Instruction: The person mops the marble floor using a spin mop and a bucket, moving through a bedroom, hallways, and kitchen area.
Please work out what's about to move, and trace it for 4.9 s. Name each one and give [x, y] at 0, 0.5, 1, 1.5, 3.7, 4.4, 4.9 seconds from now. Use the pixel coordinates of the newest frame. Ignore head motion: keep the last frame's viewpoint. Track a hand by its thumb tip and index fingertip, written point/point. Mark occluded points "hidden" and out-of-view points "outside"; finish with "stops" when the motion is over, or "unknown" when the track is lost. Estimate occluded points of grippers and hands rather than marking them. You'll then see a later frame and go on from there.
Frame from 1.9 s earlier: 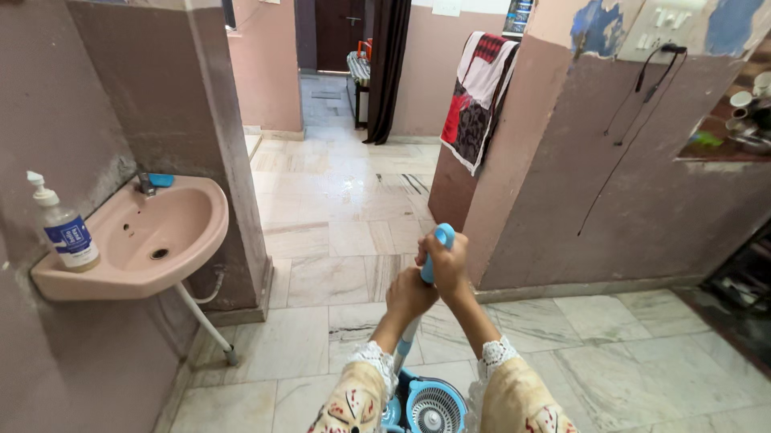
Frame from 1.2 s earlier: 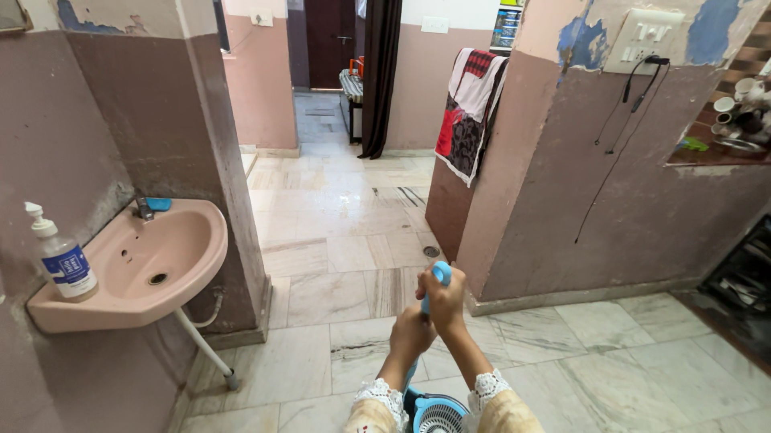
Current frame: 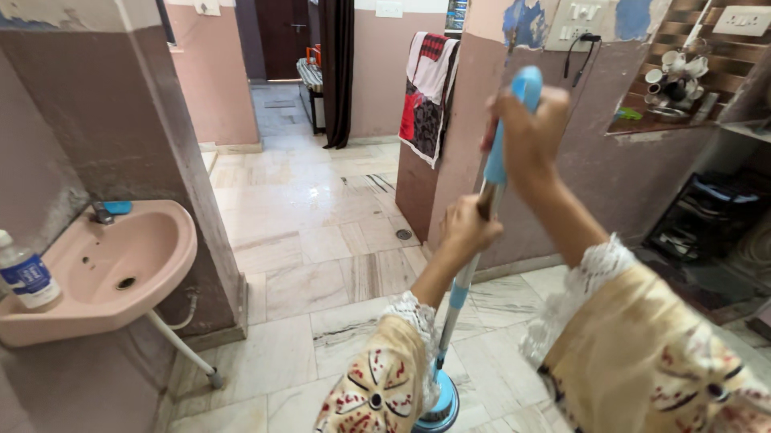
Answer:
spin mop with blue and steel handle: [465, 272] [474, 304] [472, 286] [464, 278] [485, 288] [454, 326] [436, 286]
left hand: [495, 222]/[490, 216] [499, 279]/[489, 261] [541, 162]/[529, 163] [513, 146]/[514, 159] [541, 173]/[533, 188] [461, 261]/[463, 252] [453, 285]/[444, 290]
right hand: [502, 95]/[493, 114] [511, 171]/[511, 179] [502, 161]/[500, 165] [493, 156]/[488, 164] [549, 190]/[521, 178] [458, 267]/[457, 272] [421, 142]/[421, 155]

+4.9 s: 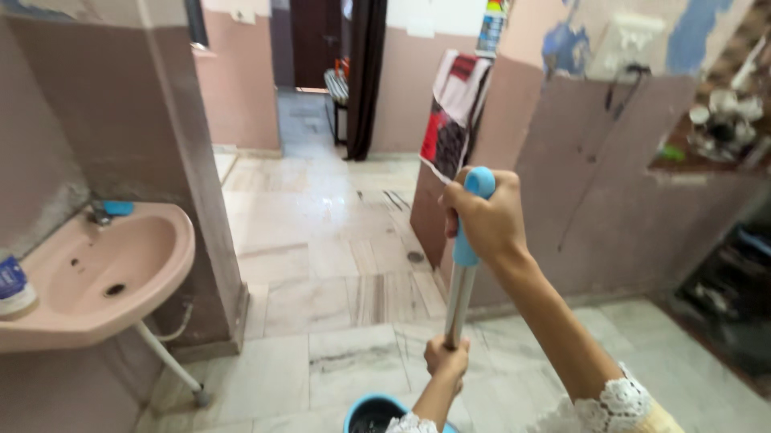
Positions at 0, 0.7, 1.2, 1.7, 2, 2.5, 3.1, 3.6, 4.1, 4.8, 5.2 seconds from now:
spin mop with blue and steel handle: [451, 349] [355, 232] [307, 176] [294, 130] [296, 118] [298, 104] [295, 83] [298, 71] [304, 67] [308, 61] [305, 57]
left hand: [469, 340]/[457, 343] [397, 220]/[389, 240] [329, 182]/[324, 194] [312, 143]/[304, 149] [310, 131]/[305, 136] [309, 117]/[304, 121] [303, 94]/[300, 99] [307, 83]/[304, 87] [314, 78]/[312, 82] [315, 70]/[313, 73] [311, 66]/[309, 69]
right hand: [450, 184]/[449, 201] [361, 74]/[358, 88] [307, 92]/[307, 98] [291, 78]/[293, 79] [298, 69]/[299, 70] [301, 58]/[302, 59] [296, 40]/[297, 44] [298, 35]/[299, 38] [305, 36]/[306, 38] stops

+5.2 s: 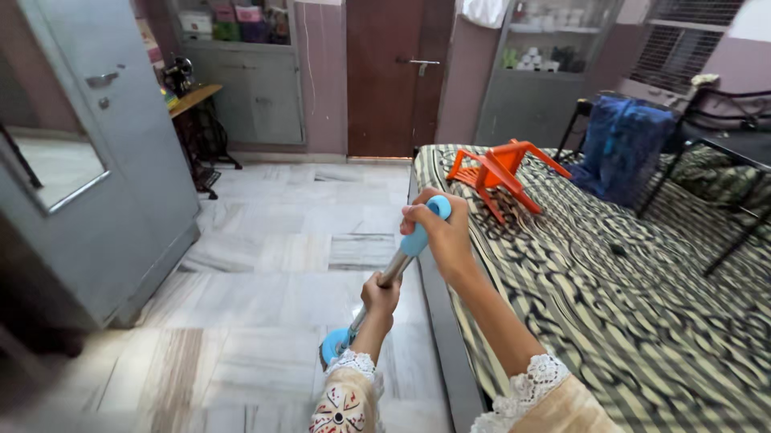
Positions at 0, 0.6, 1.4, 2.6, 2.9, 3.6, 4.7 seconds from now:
spin mop with blue and steel handle: [378, 289] [354, 170] [359, 114] [420, 73] [448, 76] [506, 109] [569, 123]
left hand: [398, 275]/[391, 285] [368, 177]/[361, 189] [370, 129]/[365, 133] [432, 87]/[427, 92] [462, 94]/[460, 98] [517, 121]/[524, 120] [557, 130]/[566, 130]
right hand: [409, 213]/[412, 220] [361, 111]/[363, 115] [369, 69]/[370, 72] [427, 40]/[429, 38] [454, 36]/[458, 36] [502, 94]/[503, 94] [563, 123]/[566, 121]

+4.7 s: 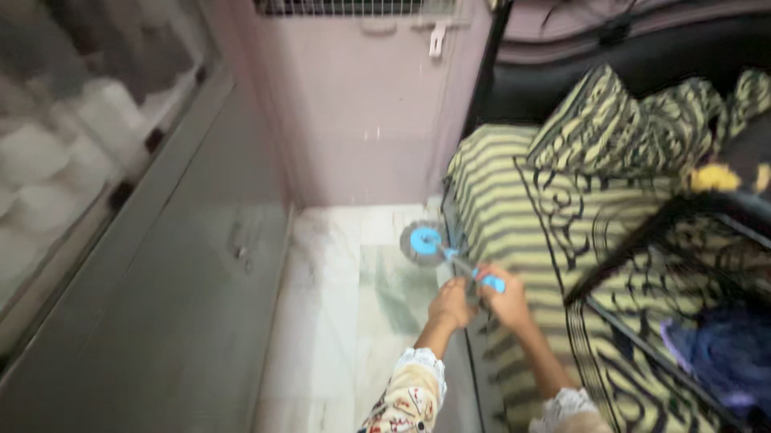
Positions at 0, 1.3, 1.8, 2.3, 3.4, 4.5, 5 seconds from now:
spin mop with blue and steel handle: [460, 263] [402, 233] [452, 242] [432, 253] [487, 342] [387, 405] outside
left hand: [478, 309]/[464, 278] [440, 259]/[431, 257] [481, 266]/[484, 255] [487, 274]/[474, 262] [543, 356]/[534, 348] [431, 378]/[429, 370] outside
right hand: [483, 289]/[479, 278] [482, 244]/[475, 247] [519, 278]/[517, 282] [564, 266]/[555, 268] [599, 365]/[600, 372] outside outside

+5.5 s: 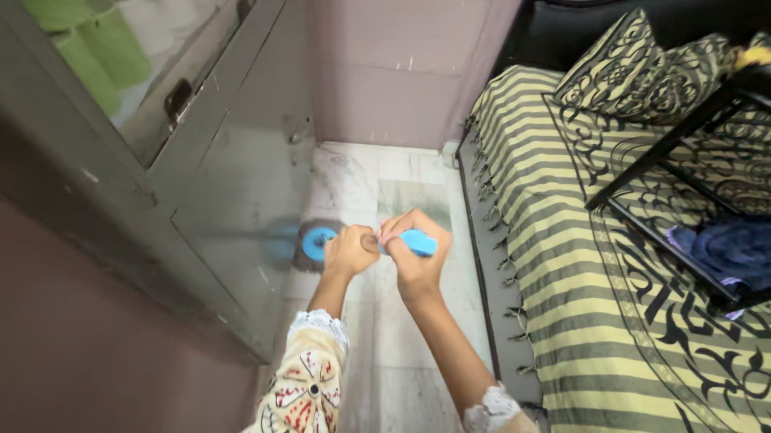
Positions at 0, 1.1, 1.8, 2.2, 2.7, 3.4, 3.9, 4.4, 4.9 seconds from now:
spin mop with blue and steel handle: [361, 243] outside [340, 341] outside outside outside outside outside outside
left hand: [376, 245]/[377, 245] outside/[587, 418] [363, 324]/[365, 314] outside/[447, 430] outside outside outside outside outside
right hand: [389, 238]/[392, 243] outside [385, 387]/[390, 397] outside outside outside outside unknown

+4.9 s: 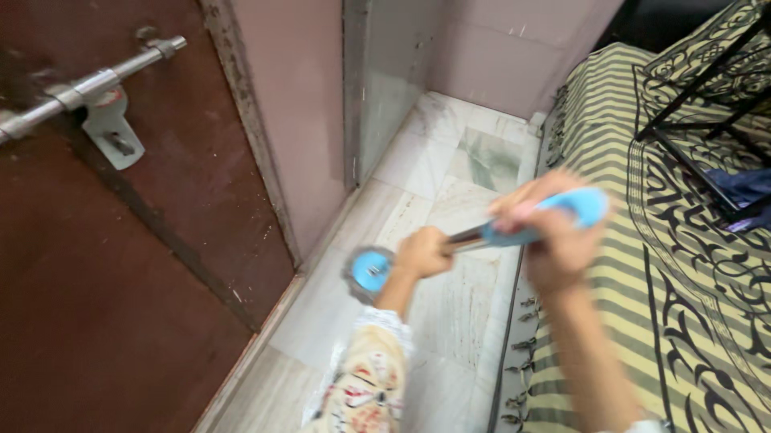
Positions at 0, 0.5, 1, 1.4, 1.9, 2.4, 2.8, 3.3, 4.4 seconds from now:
spin mop with blue and steel handle: [434, 249] [430, 254] [399, 393] outside outside [587, 415] outside outside outside
left hand: [448, 257]/[445, 254] [438, 253]/[436, 246] [425, 345]/[418, 342] outside outside [578, 379]/[572, 364] [594, 408]/[568, 390] outside outside
right hand: [529, 206]/[519, 218] [522, 250]/[529, 259] [591, 346]/[579, 327] outside outside outside outside unknown

